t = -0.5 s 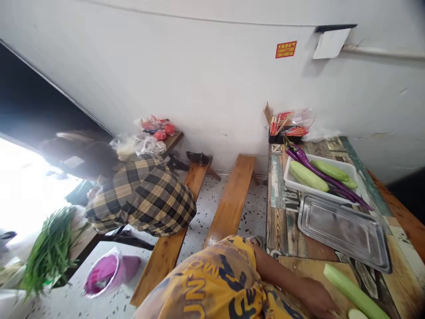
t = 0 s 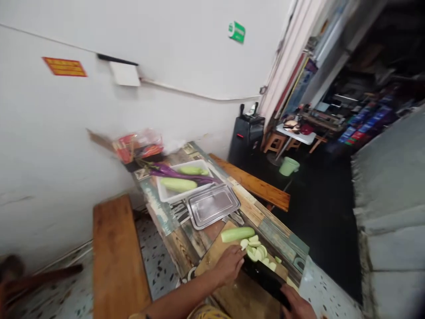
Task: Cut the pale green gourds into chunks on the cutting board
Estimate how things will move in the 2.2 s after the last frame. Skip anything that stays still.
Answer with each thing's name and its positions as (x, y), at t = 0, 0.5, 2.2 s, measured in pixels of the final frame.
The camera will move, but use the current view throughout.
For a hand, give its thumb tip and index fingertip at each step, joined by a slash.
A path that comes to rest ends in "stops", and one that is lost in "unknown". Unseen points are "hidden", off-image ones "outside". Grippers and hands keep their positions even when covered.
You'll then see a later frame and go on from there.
dark steel cleaver: (266, 278) (267, 270) (263, 315)
halved pale green gourd: (238, 234) (238, 234) (229, 237)
left hand: (242, 261)/(247, 253) (248, 264)/(251, 256) (232, 247)/(236, 228)
right hand: (289, 305)/(278, 288) (289, 303)/(282, 287) outside

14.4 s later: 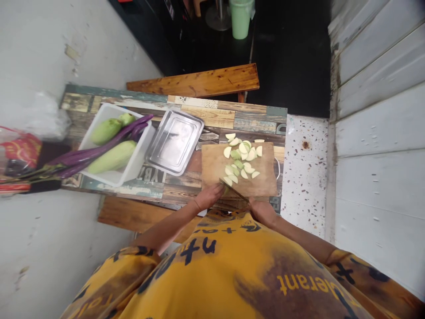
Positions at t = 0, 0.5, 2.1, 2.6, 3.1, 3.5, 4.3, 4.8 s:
dark steel cleaver: (236, 191) (236, 196) (236, 187) (237, 186) (234, 188) (234, 188) (235, 180) (257, 186)
left hand: (219, 196)/(226, 190) (218, 197)/(225, 192) (223, 190)/(226, 186) (222, 191)/(226, 188) (221, 192)/(225, 189) (220, 192)/(224, 189) (225, 190)/(224, 185) (225, 184)/(226, 173)
right hand: (250, 205)/(251, 203) (248, 213)/(248, 207) (252, 203)/(252, 197) (251, 200)/(252, 199) (248, 203)/(250, 200) (249, 204)/(250, 201) (249, 194)/(251, 193) (285, 190)/(278, 191)

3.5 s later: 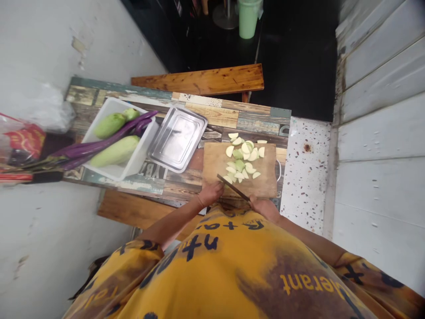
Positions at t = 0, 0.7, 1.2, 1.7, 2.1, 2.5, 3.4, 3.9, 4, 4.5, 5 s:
dark steel cleaver: (234, 188) (235, 181) (257, 188) (252, 178) (248, 172) (240, 155) (246, 159) (247, 174) (245, 173) (230, 176) (231, 175)
pile of cut gourd chunks: (243, 158) (243, 158) (243, 158) (244, 160) (243, 154) (238, 142) (235, 140) stops
left hand: (220, 191)/(224, 189) (225, 189)/(224, 184) (225, 184)/(227, 173) (230, 183)/(230, 169) (229, 173)/(230, 161) (223, 158)/(225, 146) (231, 159)/(233, 151) (185, 147)/(186, 144) (178, 148)/(180, 146) (119, 161)/(116, 150) (120, 155)/(120, 138)
right hand: (249, 204)/(250, 202) (249, 194)/(251, 194) (286, 193)/(279, 193) unknown

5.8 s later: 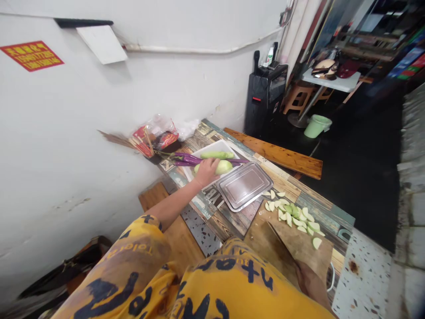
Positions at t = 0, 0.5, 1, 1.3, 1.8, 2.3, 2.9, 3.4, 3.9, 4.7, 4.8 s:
dark steel cleaver: (297, 253) (309, 258) (308, 274) (307, 274) (297, 270) (303, 262) (297, 265) (289, 262) (309, 273) (329, 287) (333, 294)
long whole pale green gourd: (214, 167) (260, 235) (266, 247) (266, 247) (264, 246) (257, 237) (258, 247) (257, 248) (260, 226) stops
left hand: (217, 175)/(218, 160) (267, 248)/(274, 231) (274, 258)/(278, 239) (274, 257)/(278, 240) (274, 260)/(276, 240) (258, 229)/(255, 229) (250, 239)/(259, 247) (251, 240)/(260, 247) (261, 219)/(256, 220) (285, 248)/(287, 239) (289, 250)/(291, 237)

